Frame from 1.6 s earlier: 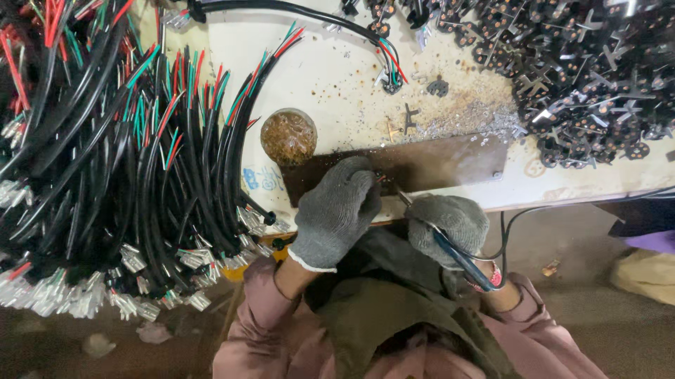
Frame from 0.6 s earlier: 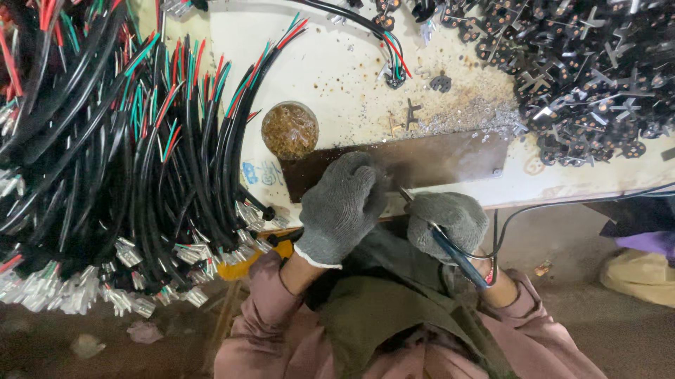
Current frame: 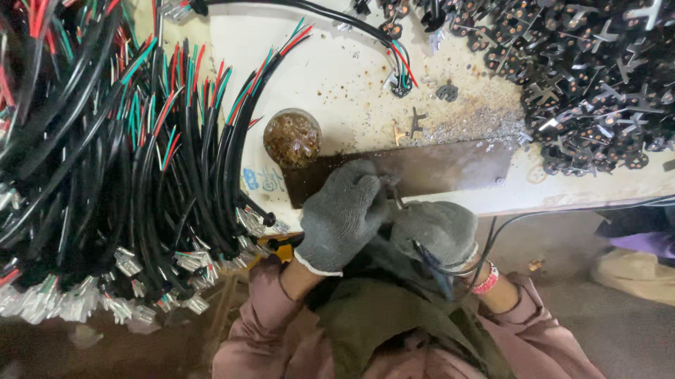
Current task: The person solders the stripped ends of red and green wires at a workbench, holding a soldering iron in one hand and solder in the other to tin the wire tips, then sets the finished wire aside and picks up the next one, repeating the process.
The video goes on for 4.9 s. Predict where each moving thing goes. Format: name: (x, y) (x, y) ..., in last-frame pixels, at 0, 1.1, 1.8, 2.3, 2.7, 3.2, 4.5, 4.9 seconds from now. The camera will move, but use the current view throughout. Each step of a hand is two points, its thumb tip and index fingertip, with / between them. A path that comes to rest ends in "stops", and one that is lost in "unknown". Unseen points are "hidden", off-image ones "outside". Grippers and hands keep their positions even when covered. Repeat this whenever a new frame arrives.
blue-handled soldering iron: (428, 258) (485, 241) (500, 200) (500, 232) (461, 219) (537, 264) (485, 223) (484, 245)
black cable with red and green wires: hidden (377, 179) (357, 176) (358, 176) (354, 178) (351, 182) (353, 177) (393, 179)
left hand: (383, 200)/(378, 186) (373, 191)/(366, 185) (357, 176)/(350, 180) (357, 182)/(348, 180) (357, 184)/(350, 183) (353, 183)/(344, 183) (354, 180)/(346, 181) (392, 194)/(387, 186)
right hand: (409, 232)/(407, 218) (452, 216)/(455, 216) (467, 132)/(499, 129) (463, 179)/(490, 178) (442, 188)/(436, 163) (485, 208)/(499, 193) (437, 198)/(475, 164) (453, 220)/(452, 213)

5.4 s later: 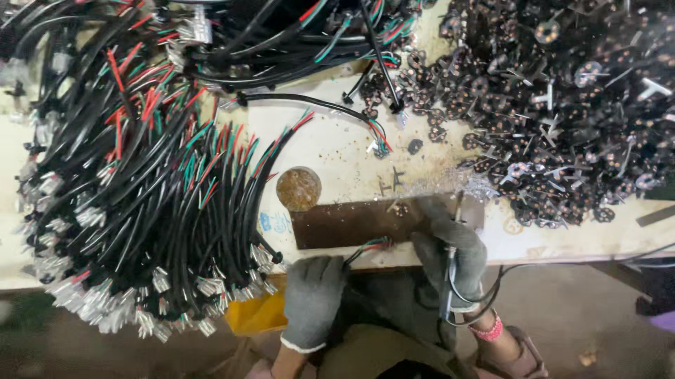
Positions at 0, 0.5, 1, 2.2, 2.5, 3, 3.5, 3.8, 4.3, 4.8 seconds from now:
blue-handled soldering iron: (451, 261) (468, 245) (471, 246) (441, 267) (457, 251) (470, 255) (472, 259) (485, 252) (473, 249) (468, 248)
black cable with red and green wires: (348, 260) (273, 235) (177, 202) (380, 253) (372, 253) (419, 231) (393, 250) (268, 181) (273, 108) (259, 101)
left hand: (348, 267)/(345, 256) (424, 299)/(435, 267) (198, 245)/(183, 218) (383, 266)/(383, 247) (308, 209)/(315, 182) (396, 237)/(392, 220) (411, 258)/(390, 237) (332, 172)/(329, 158) (326, 108)/(321, 101) (309, 114)/(303, 102)
right hand: (418, 234)/(436, 225) (440, 234)/(457, 222) (452, 221)/(458, 212) (402, 258)/(422, 239) (419, 233)/(445, 222) (432, 232)/(464, 224) (434, 237)/(464, 230) (455, 221)/(479, 217) (444, 219)/(466, 217) (443, 221)/(462, 217)

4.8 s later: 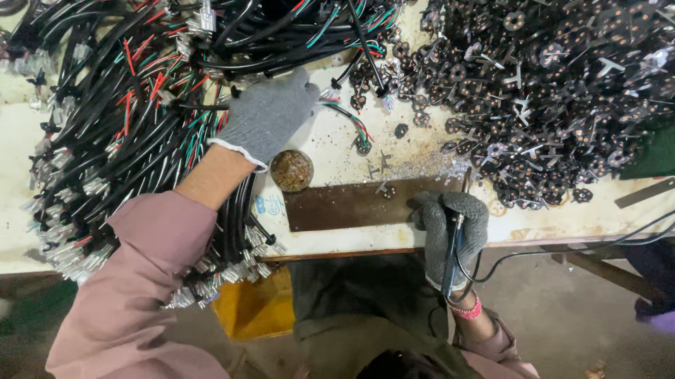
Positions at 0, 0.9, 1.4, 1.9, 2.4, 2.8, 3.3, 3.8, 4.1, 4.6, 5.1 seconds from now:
blue-handled soldering iron: (456, 234) (417, 247) (417, 244) (416, 243) (419, 246) (457, 276) (439, 289) (442, 291) (441, 286) (441, 294) (439, 292)
black cable with red and green wires: (322, 103) (325, 267) (357, 223) (360, 229) (360, 221) (360, 216) (362, 215) (364, 217) (367, 215) (367, 212) (374, 218)
left hand: (305, 109)/(299, 97) (336, 279)/(328, 265) (363, 237)/(371, 213) (378, 247)/(372, 231) (377, 233)/(371, 227) (377, 233)/(373, 222) (378, 232)/(372, 225) (381, 234)/(374, 223) (383, 233)/(379, 221) (384, 235)/(379, 219) (386, 240)/(377, 226)
right hand: (431, 208)/(448, 203) (380, 237)/(394, 219) (390, 234)/(395, 216) (396, 228)/(395, 213) (389, 234)/(397, 210) (431, 247)/(430, 246) (411, 265)/(409, 254) (414, 269)/(413, 256) (413, 265)/(412, 254) (416, 272)/(415, 259) (409, 272)/(407, 260)

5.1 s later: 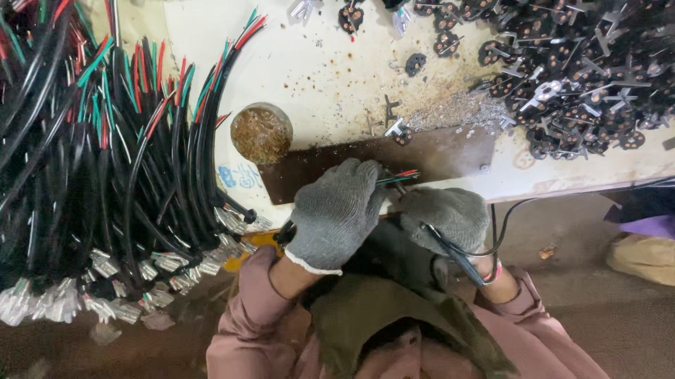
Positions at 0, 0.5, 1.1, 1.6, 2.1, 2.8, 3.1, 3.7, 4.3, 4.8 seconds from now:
blue-handled soldering iron: (441, 239) (439, 238) (531, 264) (473, 218) (448, 199) (486, 201) (493, 201) (485, 243) (442, 228) (440, 219)
black cable with red and green wires: (376, 182) (376, 183) (376, 176) (374, 179) (374, 183) (381, 179) (368, 181) (347, 186) (368, 215) (363, 205)
left hand: (384, 193)/(373, 177) (378, 194)/(372, 171) (377, 182)/(372, 170) (378, 182)/(371, 175) (378, 189)/(373, 174) (384, 193)/(378, 175) (386, 197)/(365, 160) (344, 200)/(338, 187) (389, 229)/(380, 200) (359, 218)/(358, 203)
right hand: (407, 218)/(405, 207) (407, 215)/(406, 201) (490, 221)/(491, 208) (445, 205)/(452, 191) (416, 181)/(447, 164) (444, 177)/(464, 160) (459, 175)/(490, 164) (438, 264)/(459, 232) (396, 211)/(413, 203) (405, 205)/(409, 190)

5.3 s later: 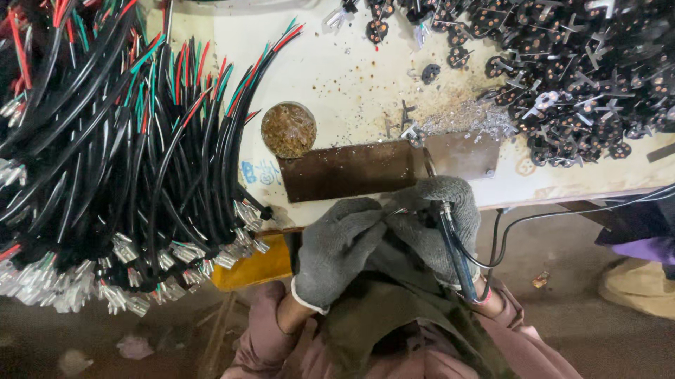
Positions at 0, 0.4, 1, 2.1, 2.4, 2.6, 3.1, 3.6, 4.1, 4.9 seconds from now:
blue-handled soldering iron: (448, 226) (458, 240) (450, 220) (432, 205) (397, 189) (418, 211) (411, 200) (438, 227) stops
black cable with red and green wires: (382, 214) (381, 220) (384, 217) (333, 183) (336, 178) (337, 179) (353, 177) (360, 173) stops
small black disc with metal T-shaped tab: (413, 136) (413, 136) (413, 136) (413, 136) (361, 157) stops
left hand: (380, 230)/(378, 215) (379, 231)/(374, 218) (383, 225)/(384, 219) (337, 185)/(331, 178) (341, 181)/(335, 176) (342, 183)/(336, 177) (355, 182)/(349, 171) (363, 182)/(358, 174) (367, 182)/(362, 181) (372, 184)/(360, 187)
right hand: (392, 218)/(414, 198) (390, 225)/(405, 202) (396, 216)/(411, 193) (381, 191)/(414, 163) (372, 176)/(373, 156) (379, 196)/(386, 171) (379, 189)/(392, 167) (407, 210)/(412, 196) (397, 215)/(398, 201) (399, 210)/(400, 195)

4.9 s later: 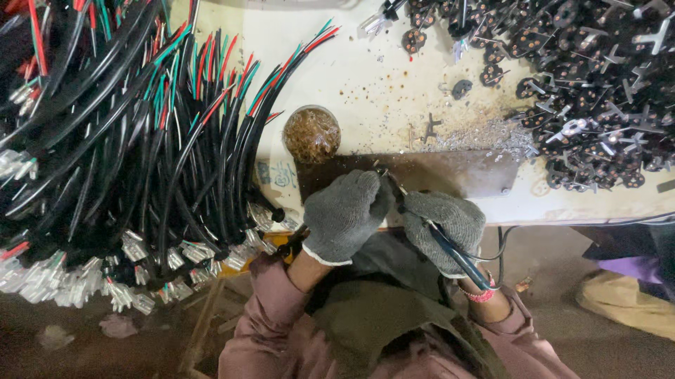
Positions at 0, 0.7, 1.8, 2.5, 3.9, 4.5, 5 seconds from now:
blue-handled soldering iron: (443, 239) (439, 241) (448, 235) (488, 270) (519, 277) (419, 224) (432, 245)
black cable with red and green wires: (378, 179) (381, 182) (380, 179) (393, 185) (384, 194) (384, 193) (383, 187)
small black disc with metal T-shaped tab: (381, 171) (381, 171) (381, 171) (407, 184) hidden hidden hidden
left hand: (384, 189)/(373, 192) (386, 190)/(376, 195) (386, 185)/(374, 189) (396, 199)/(392, 196) (384, 203)/(379, 202) (389, 212)/(380, 205) (389, 202)/(376, 197)
right hand: (409, 217)/(412, 203) (407, 225)/(403, 211) (415, 220)/(419, 201) (451, 240)/(449, 222) (454, 244)/(467, 231) (398, 200)/(410, 190) (404, 223)/(409, 217)

